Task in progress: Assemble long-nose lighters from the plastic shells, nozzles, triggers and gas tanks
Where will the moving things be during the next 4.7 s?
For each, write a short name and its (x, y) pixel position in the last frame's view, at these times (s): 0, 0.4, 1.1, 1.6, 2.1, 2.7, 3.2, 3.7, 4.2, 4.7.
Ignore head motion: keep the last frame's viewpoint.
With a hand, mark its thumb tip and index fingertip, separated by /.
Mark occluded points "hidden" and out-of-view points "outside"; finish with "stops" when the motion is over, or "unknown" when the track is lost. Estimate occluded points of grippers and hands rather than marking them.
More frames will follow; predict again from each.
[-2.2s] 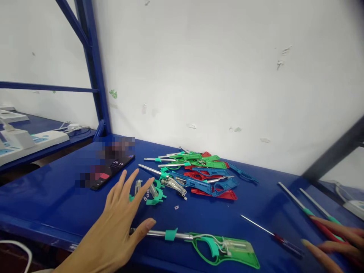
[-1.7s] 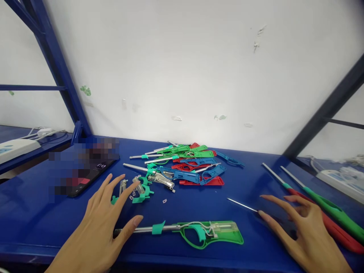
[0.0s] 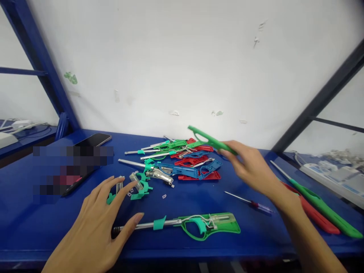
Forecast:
green plastic shell half: (218, 144) (240, 198) (217, 224) (215, 225) (213, 225) (223, 212) (248, 215) (218, 224) (212, 234) (228, 227)
left hand: (134, 213)/(137, 186) (140, 219)/(155, 210) (182, 216)/(194, 215) (179, 217)/(193, 219) (180, 215)/(189, 222) (185, 217)/(189, 198) (186, 220)/(197, 219) (188, 219)/(194, 224) (185, 221)/(191, 232) (196, 228)/(193, 231)
right hand: (219, 153)/(213, 152) (237, 207)/(235, 195) (214, 231)/(208, 221) (210, 233)/(204, 220) (212, 234)/(202, 213) (226, 216)/(217, 207) (230, 213)/(219, 226) (214, 220)/(205, 228) (217, 228)/(204, 230) (216, 224)/(205, 228)

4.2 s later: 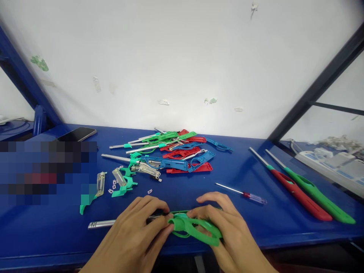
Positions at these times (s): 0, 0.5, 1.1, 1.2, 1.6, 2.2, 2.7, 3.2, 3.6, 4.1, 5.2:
green lighter body with metal nozzle: (170, 219) (171, 221) (166, 221) stops
green plastic shell half: (197, 228) (215, 220) (234, 213) (233, 211) (193, 223) (197, 223) (197, 222) (198, 221) (198, 221) (198, 222) (195, 223)
left hand: (167, 217)/(174, 228) (177, 225)/(177, 227) (146, 211)/(163, 200) (141, 205)/(156, 194) (157, 223)/(166, 205) (157, 223)/(171, 225) (163, 222)/(171, 224) (164, 225)/(173, 221) (165, 224)/(174, 221) (164, 220)/(174, 221) (134, 220)/(168, 212)
right hand: (204, 221)/(190, 224) (202, 218)/(190, 223) (243, 241)/(219, 218) (235, 232)/(216, 209) (191, 231)/(190, 208) (194, 230)/(194, 211) (198, 228)/(194, 207) (199, 229)/(194, 206) (199, 228)/(195, 208) (198, 227)/(194, 207) (194, 231)/(195, 215)

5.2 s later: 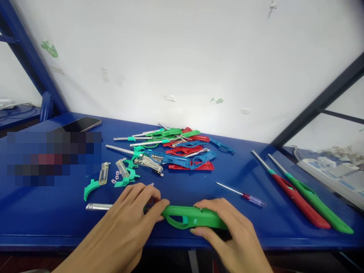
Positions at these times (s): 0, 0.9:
left hand: (137, 209)/(169, 205) (173, 206)/(177, 219)

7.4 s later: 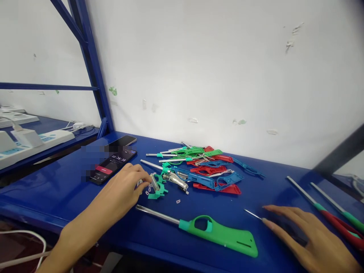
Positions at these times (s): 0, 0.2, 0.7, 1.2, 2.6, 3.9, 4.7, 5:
small screwdriver with purple and red handle: (274, 225) (273, 221) (274, 222) (275, 222) (328, 222) outside outside outside
left hand: (148, 180)/(152, 187) (151, 182)/(155, 189) (147, 178)/(148, 188) (149, 178)/(149, 186) (213, 201)/(203, 223) (250, 225)/(267, 224) (253, 225)/(266, 232) (249, 225)/(263, 224)
right hand: (268, 227)/(264, 211) (264, 221)/(262, 217) (265, 220)/(261, 221) (266, 220)/(261, 219) (285, 213)/(286, 209) (304, 215)/(315, 201) (293, 217)/(310, 204) (291, 215)/(305, 214)

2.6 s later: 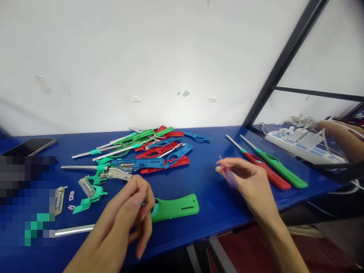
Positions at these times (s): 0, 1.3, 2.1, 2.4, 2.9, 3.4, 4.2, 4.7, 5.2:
left hand: (145, 188)/(141, 214) (187, 193)/(200, 186) (190, 192)/(200, 193) (188, 192)/(198, 187) (188, 192)/(196, 190) (187, 192)/(196, 185) (189, 193)/(198, 185) (193, 194)/(205, 178) (191, 194)/(202, 177)
right hand: (216, 169)/(218, 164) (222, 167)/(230, 151) (214, 172)/(227, 156) (214, 171)/(225, 165) (215, 170)/(230, 171) (217, 172)/(231, 172) (214, 175)/(228, 171) (207, 182)/(243, 155) (199, 189)/(218, 161)

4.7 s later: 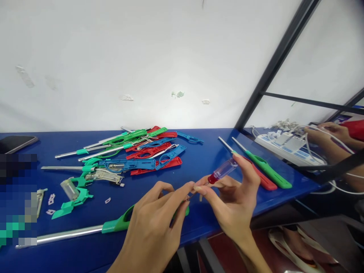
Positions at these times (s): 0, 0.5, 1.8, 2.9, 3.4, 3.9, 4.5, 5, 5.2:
small screwdriver with purple and red handle: (211, 180) (198, 184) (192, 186) (189, 183) (192, 188) (189, 191) (191, 190) (191, 195) (190, 190)
left hand: (183, 196)/(195, 180) (181, 196)/(193, 178) (182, 198)/(191, 202) (176, 197)/(189, 205) (183, 199)/(191, 205) (179, 199)/(188, 203) (183, 204)/(189, 202) (180, 206)/(190, 205) (177, 204)/(190, 197)
right hand: (197, 184)/(231, 157) (188, 190)/(207, 163) (201, 178)/(189, 167) (190, 182)/(181, 172) (200, 178)/(184, 163) (192, 187)/(177, 180) (198, 184)/(191, 173) (198, 187)/(193, 183) (195, 185)/(190, 177)

